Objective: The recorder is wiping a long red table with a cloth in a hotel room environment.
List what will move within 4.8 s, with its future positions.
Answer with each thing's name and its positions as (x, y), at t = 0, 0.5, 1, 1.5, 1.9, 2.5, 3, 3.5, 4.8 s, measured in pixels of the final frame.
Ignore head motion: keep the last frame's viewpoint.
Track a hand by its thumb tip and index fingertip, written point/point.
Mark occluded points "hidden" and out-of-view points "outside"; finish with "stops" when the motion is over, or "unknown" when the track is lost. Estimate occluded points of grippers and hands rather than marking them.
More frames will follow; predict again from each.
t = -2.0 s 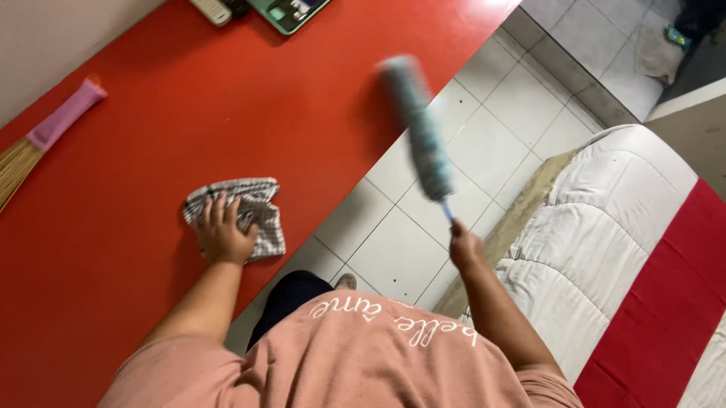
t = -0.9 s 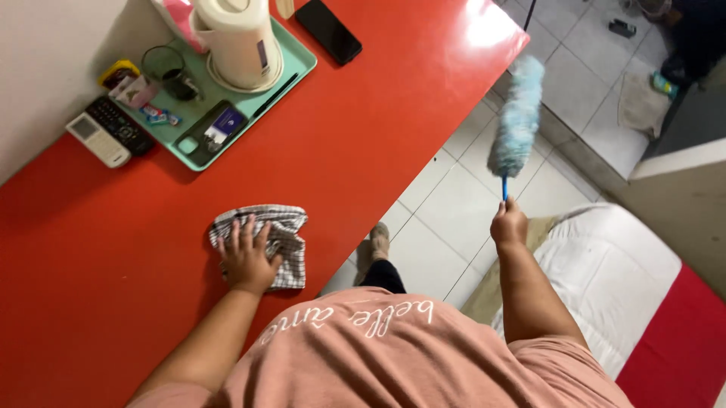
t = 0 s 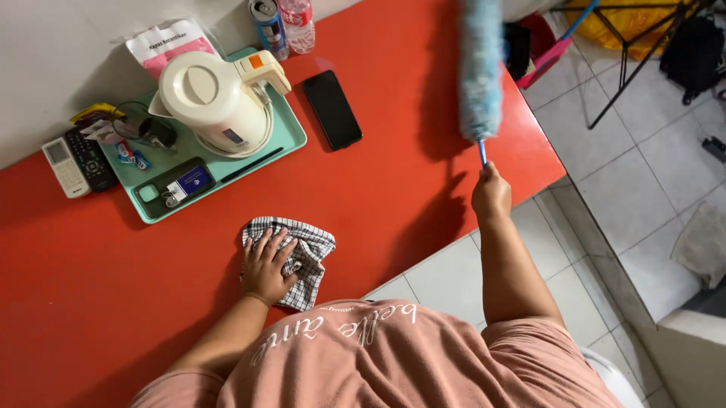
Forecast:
black-and-white checkered cloth: (290, 258) (291, 259) (286, 253) (285, 254) (293, 261) (225, 388) outside (212, 407) (374, 334)
fluffy blue duster: (481, 91) (439, 92) (517, 98) (597, 190) (577, 213) (208, 356) (30, 350) outside outside
left hand: (295, 274)/(295, 242) (294, 277)/(295, 245) (289, 270)/(290, 240) (289, 267)/(288, 238) (295, 276)/(292, 245) (214, 381)/(187, 359) outside outside (315, 344)/(310, 333)
right hand: (481, 175)/(480, 173) (475, 165)/(475, 171) (508, 161)/(499, 174) (562, 245)/(565, 240) (531, 275)/(526, 272) (323, 330)/(322, 322) (149, 290)/(149, 282) (244, 378)/(217, 363) (432, 307)/(425, 304)

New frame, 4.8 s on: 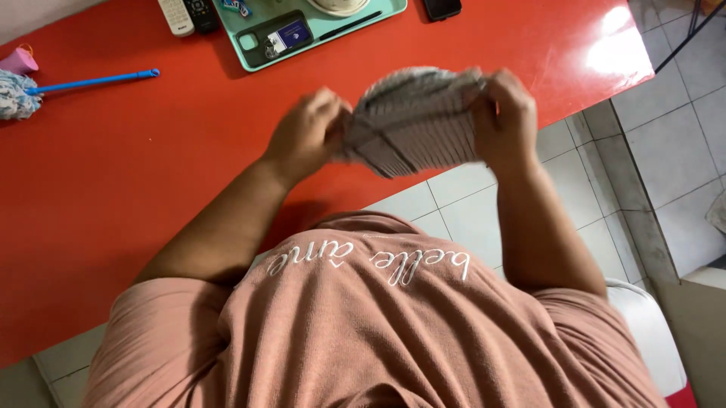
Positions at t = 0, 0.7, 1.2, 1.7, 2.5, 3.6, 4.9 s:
black-and-white checkered cloth: (411, 122) (371, 167) (370, 151) (377, 145) (387, 127) (384, 155) (362, 161)
left hand: (349, 130)/(346, 115) (325, 179)/(329, 166) (357, 193)/(364, 161) (347, 158)/(348, 121) (360, 156)/(362, 150) (355, 166)/(355, 152) (350, 161)/(356, 119)
right hand: (474, 97)/(469, 89) (430, 166)/(431, 165) (407, 156)/(416, 142) (418, 141)/(425, 135) (436, 151)/(437, 144) (420, 164)/(416, 147) (376, 160)/(366, 144)

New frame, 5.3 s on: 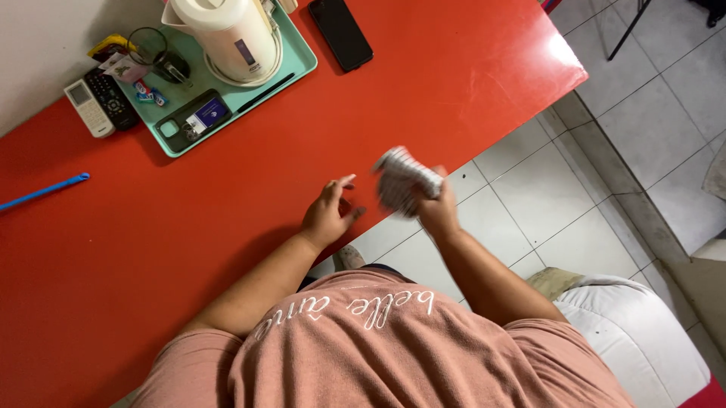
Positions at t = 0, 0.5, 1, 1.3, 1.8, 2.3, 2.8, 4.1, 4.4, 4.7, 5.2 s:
black-and-white checkered cloth: (404, 181) (398, 178) (396, 177) (549, 125) (588, 117) (524, 118) (441, 64) (434, 193) (350, 225) (430, 147) (387, 103)
left hand: (366, 216)/(353, 179) (317, 205)/(312, 186) (316, 200)/(313, 185) (359, 160)/(357, 147) (367, 158)/(361, 152) (369, 163)/(361, 155) (371, 178)/(363, 167) (316, 244)/(303, 232) (228, 316)/(216, 308) (239, 314)/(228, 307) (245, 315)/(233, 308)
right hand: (413, 187)/(419, 177) (385, 207)/(379, 182) (378, 214)/(365, 186) (509, 128)/(524, 99) (552, 135)/(563, 99) (503, 156)/(496, 121) (432, 108)/(417, 72) (421, 225)/(406, 196) (354, 245)/(340, 219) (424, 152)/(414, 135) (362, 144)/(358, 104)

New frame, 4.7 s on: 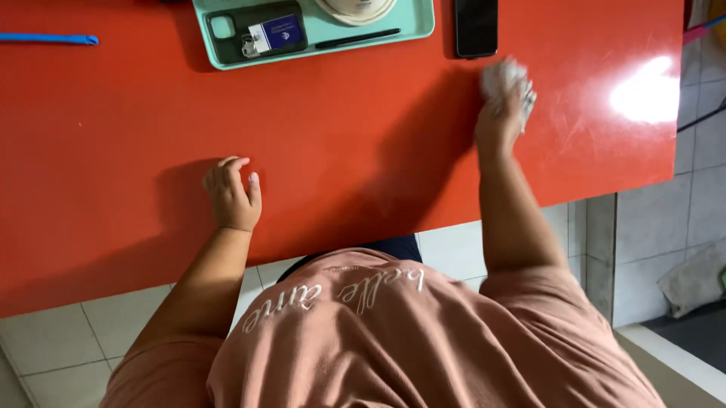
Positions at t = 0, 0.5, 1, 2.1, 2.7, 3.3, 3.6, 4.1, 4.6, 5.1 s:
black-and-white checkered cloth: (507, 91) (497, 17) (449, 123) (396, 191) (482, 187) (540, 174) (680, 126) (664, 123) (544, 177) (404, 193)
left hand: (254, 176)/(245, 164) (260, 179)/(251, 167) (269, 182)/(257, 170) (256, 197)/(248, 181) (279, 186)/(270, 172) (462, 134)/(460, 121) (468, 140)/(464, 126) (464, 144)/(459, 131) (454, 170)/(452, 150) (306, 359)/(292, 348)
right hand: (498, 94)/(499, 70) (447, 55)/(467, 5) (432, 177)/(418, 155) (382, 243)/(385, 220) (459, 221)/(467, 184) (511, 205)/(526, 169) (645, 115)/(685, 104) (618, 139)/(652, 106) (522, 211)/(524, 174) (398, 233)/(383, 197)

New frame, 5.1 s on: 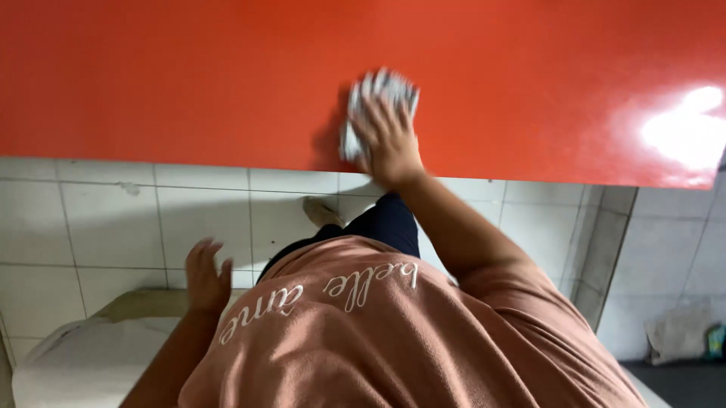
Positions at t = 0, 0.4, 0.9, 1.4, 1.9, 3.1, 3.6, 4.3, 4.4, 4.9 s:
black-and-white checkered cloth: (379, 113) (457, 78) (451, 113) (368, 82) (263, 79) outside outside outside (280, 81) (355, 70)
left hand: (229, 260)/(219, 246) (204, 326)/(187, 319) (157, 245)/(139, 234) (103, 79)/(82, 62) (102, 98)/(92, 87) outside outside (68, 50)/(37, 9) (79, 75)/(56, 40) (181, 220)/(192, 198)
right hand: (361, 157)/(355, 109) (430, 97)/(442, 57) (430, 133)/(438, 100) (342, 133)/(341, 86) (254, 125)/(236, 81) (310, 16)/outside outside (240, 51)/outside (263, 127)/(248, 79) (336, 107)/(347, 62)

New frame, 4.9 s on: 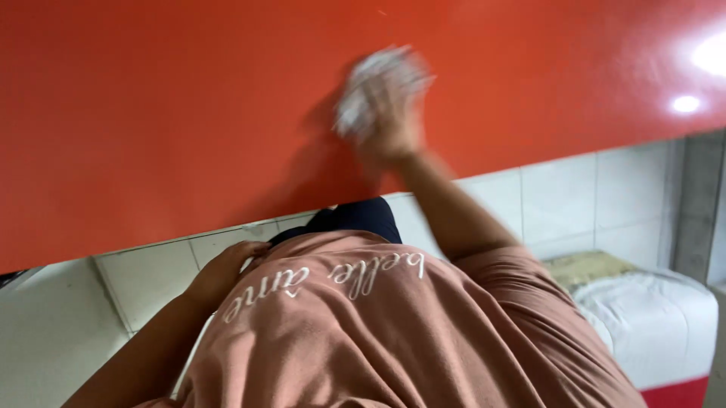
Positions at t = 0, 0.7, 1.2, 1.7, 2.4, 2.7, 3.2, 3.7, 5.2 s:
black-and-white checkered cloth: (380, 91) (383, 141) (373, 129) (334, 107) (237, 93) (326, 111) (327, 112) outside outside
left hand: (260, 263)/(264, 241) (281, 261)/(278, 261) (274, 327)/(271, 327) (247, 385)/(248, 386) (114, 324)/(103, 320) (67, 231)/(18, 224) (41, 133)/(16, 121) (58, 147)/(42, 142) (47, 372)/(61, 371)
right hand: (369, 129)/(372, 86) (364, 177)/(357, 143) (356, 157)/(356, 124) (300, 137)/(315, 88) (218, 128)/(218, 87) (300, 148)/(306, 106) (300, 152)/(307, 105) (328, 11)/outside (15, 298)/outside

